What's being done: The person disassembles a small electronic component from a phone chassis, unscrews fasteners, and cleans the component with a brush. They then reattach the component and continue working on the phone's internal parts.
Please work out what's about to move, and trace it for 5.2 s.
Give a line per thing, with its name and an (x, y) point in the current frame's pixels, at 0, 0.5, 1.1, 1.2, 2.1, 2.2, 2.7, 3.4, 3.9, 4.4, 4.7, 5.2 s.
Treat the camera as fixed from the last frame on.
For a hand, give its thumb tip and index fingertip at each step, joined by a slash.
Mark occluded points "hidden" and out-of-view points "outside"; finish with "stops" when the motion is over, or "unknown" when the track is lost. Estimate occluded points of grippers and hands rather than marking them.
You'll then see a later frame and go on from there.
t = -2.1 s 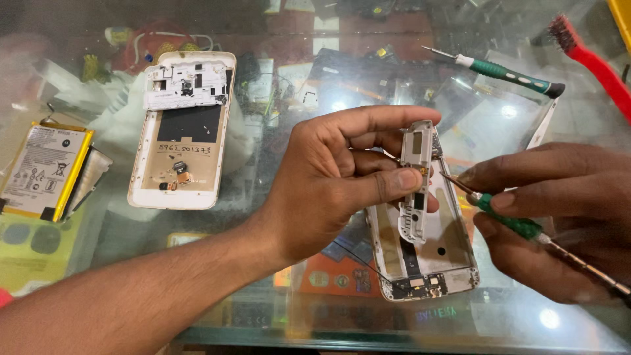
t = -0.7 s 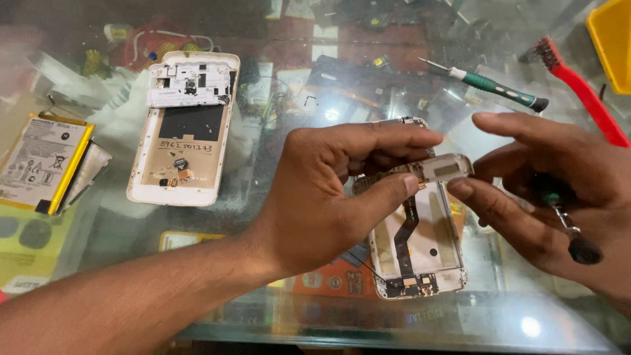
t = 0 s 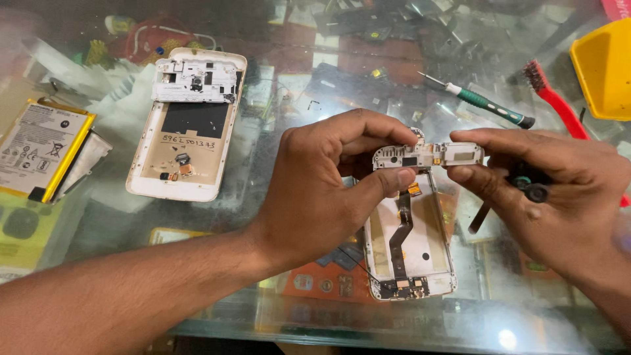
white plastic speaker module: (428, 156) (426, 169) (422, 199) (422, 201) (431, 178) (426, 167) (428, 168) (432, 171) (442, 171) (436, 174) (428, 174) (451, 146)
green-grip metal screwdriver: (525, 184) (520, 197) (512, 243) (506, 242) (522, 211) (522, 198) (513, 196) (520, 203) (523, 192) (524, 196) (502, 194) (507, 154)
left hand: (406, 176)/(409, 145) (416, 183)/(421, 154) (415, 193)/(424, 193) (419, 188)/(424, 193) (398, 174)/(424, 176) (401, 190)/(429, 149) (394, 185)/(422, 150) (395, 175)/(417, 158) (403, 194)/(425, 159) (399, 193)/(425, 157) (400, 190)/(420, 160) (400, 172)/(420, 126)
right hand: (459, 171)/(462, 132) (455, 186)/(458, 153) (443, 230)/(441, 185) (442, 228)/(441, 183) (459, 200)/(454, 167) (454, 188)/(454, 163) (453, 188)/(453, 160) (461, 194)/(457, 164) (466, 182)/(462, 166) (459, 195)/(467, 164) (454, 193)/(449, 150) (465, 150)/(454, 123)

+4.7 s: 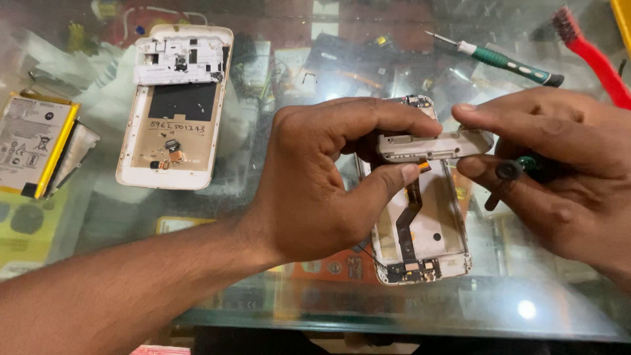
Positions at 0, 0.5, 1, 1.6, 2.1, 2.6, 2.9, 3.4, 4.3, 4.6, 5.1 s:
white plastic speaker module: (436, 146) (465, 113) (447, 88) (470, 115) stops
green-grip metal screwdriver: (525, 165) (531, 118) (506, 81) (530, 161) (552, 235) (520, 316) (510, 315) (505, 317) (511, 322) (507, 309) (504, 310)
open phone chassis with motherboard: (416, 191) (416, 191) (416, 191) (416, 191) (416, 191) (416, 191) (416, 191) (398, 172) (410, 169) stops
left hand: (409, 166)/(430, 131) (409, 146)/(428, 92) (383, 255)/(396, 219) (378, 264)/(383, 251) (398, 269)/(385, 245) (406, 303)/(402, 255) (401, 300)/(395, 252) (403, 299)/(396, 252) (401, 300)/(396, 253) (402, 296)/(393, 249) (400, 289)/(392, 243)
right hand: (469, 166)/(464, 119) (482, 118)/(469, 88) (460, 94)/(467, 76) unknown

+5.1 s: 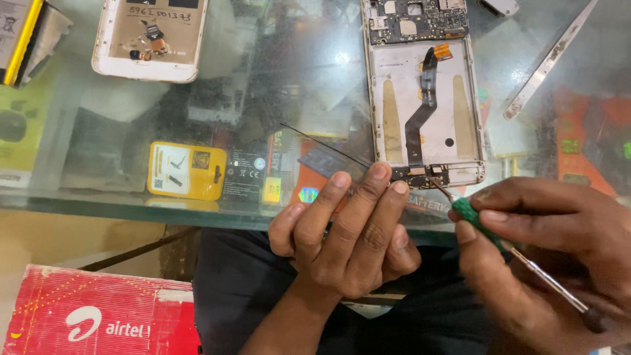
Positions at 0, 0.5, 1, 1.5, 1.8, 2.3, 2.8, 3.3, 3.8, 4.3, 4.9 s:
green-grip metal screwdriver: (509, 248) (485, 250) (484, 256) (487, 264) (484, 249) (483, 244) (481, 238) (575, 231) (579, 219) (490, 199) (486, 188)
thin black antenna wire: (326, 145) (326, 145) (326, 145) (326, 145) (326, 145) (326, 145) (326, 145) (326, 145) (326, 145) (366, 161) (331, 135)
left hand: (401, 226)/(396, 181) (403, 226)/(398, 185) (404, 226)/(403, 187) (402, 230)/(400, 189) (405, 227)/(401, 187) (405, 227)/(402, 188) (403, 226)/(400, 186) (400, 219)/(400, 178) (363, 214)/(365, 196) (356, 164)/(361, 144) (321, 137)/(325, 128)
right hand: (465, 226)/(501, 213) (444, 242)/(474, 225) (444, 243)/(482, 225) (437, 243)/(475, 228) (440, 239)/(476, 220) (442, 222)/(482, 207) (446, 218)/(484, 204) (542, 219)/(574, 211) (561, 225)/(559, 197) (462, 181)/(474, 163) (467, 171)/(481, 159)

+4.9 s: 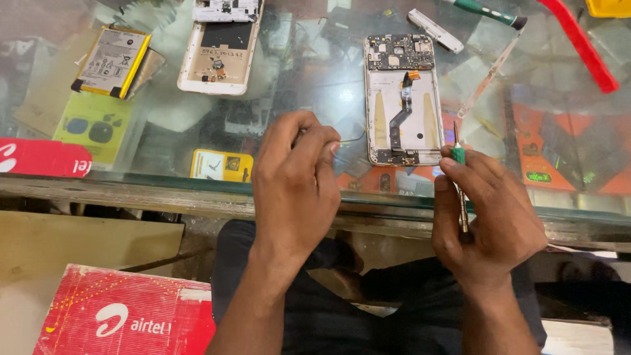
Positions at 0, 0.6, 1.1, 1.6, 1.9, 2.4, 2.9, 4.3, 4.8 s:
green-grip metal screwdriver: (460, 184) (466, 220) (455, 222) (464, 227) (461, 222) (451, 221) (448, 220) (469, 180) (465, 170)
small black circuit board: (397, 158) (397, 158) (397, 158) (399, 157) (397, 157) (393, 155) (397, 155) (382, 157) (381, 155)
thin black antenna wire: (335, 141) (298, 132) stops
left hand: (328, 146)/(331, 138) (386, 176)/(391, 146) (393, 175)/(393, 154) (388, 168)/(393, 151) (380, 173)/(382, 156) (372, 165)/(375, 149) (372, 174)/(388, 148) (357, 171)/(360, 168) (360, 167)/(365, 159)
right hand: (446, 173)/(454, 160) (456, 198)/(476, 190) (439, 207)/(460, 203) (447, 207)/(468, 205) (446, 203)/(464, 198) (438, 202)/(453, 200) (436, 204)/(452, 202) (483, 197)/(462, 143) (483, 189)/(458, 142)

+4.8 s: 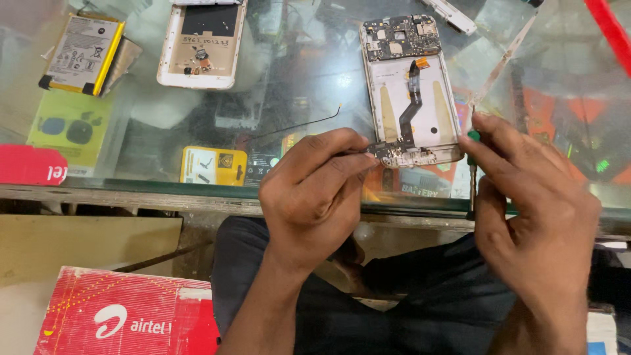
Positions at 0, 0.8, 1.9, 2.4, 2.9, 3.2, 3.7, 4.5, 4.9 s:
green-grip metal screwdriver: (473, 163) outside (487, 161) (505, 133) (508, 130) (506, 128) (501, 137) (510, 140) (510, 147)
small black circuit board: (385, 151) (385, 124) (421, 177) (439, 141) (416, 148) (416, 144) (417, 150) (420, 153) (417, 159)
left hand: (361, 162)/(366, 154) (356, 128)/(358, 110) (385, 171)/(388, 151) (380, 147)/(381, 120) (419, 158)/(423, 141) (417, 153)/(423, 137) (426, 158)/(427, 145) (430, 162)/(427, 153) (430, 169)/(428, 157)
right hand: (492, 182)/(467, 133) (617, 138)/(609, 124) (443, 172)/(464, 168) (465, 141)/(484, 144) (451, 149)/(495, 152) (452, 150)/(497, 146) (457, 147)/(493, 163) (457, 155)/(502, 160) (468, 160)/(503, 165)

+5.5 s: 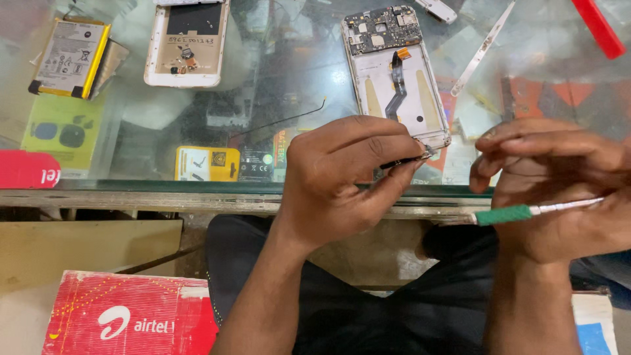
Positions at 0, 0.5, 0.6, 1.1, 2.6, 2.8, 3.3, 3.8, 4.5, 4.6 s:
green-grip metal screwdriver: (532, 210) (516, 154) (523, 154) (541, 157) (518, 152) (513, 147) (549, 154) (529, 148) (501, 129) (495, 141)
small black circuit board: (405, 160) (401, 153) (405, 152) (415, 145) (414, 146) (411, 144) (403, 133) (399, 133) (371, 124) (372, 123)
left hand: (413, 163)/(415, 148) (414, 157)/(408, 147) (416, 155)/(409, 145) (413, 149)/(410, 137) (396, 154)/(409, 140) (396, 153)/(409, 143) (391, 137)/(396, 126) (387, 132)/(398, 122) (381, 125)/(381, 113) (382, 124)/(384, 111)
right hand: (618, 156)/(510, 160) (504, 144)/(507, 148) (519, 138)/(521, 142) (529, 156)/(505, 136) (474, 140)/(476, 141) (472, 134)/(472, 141) (502, 151)/(504, 162) (510, 150)/(480, 148) (477, 108)/(459, 99) (470, 118)/(455, 102)

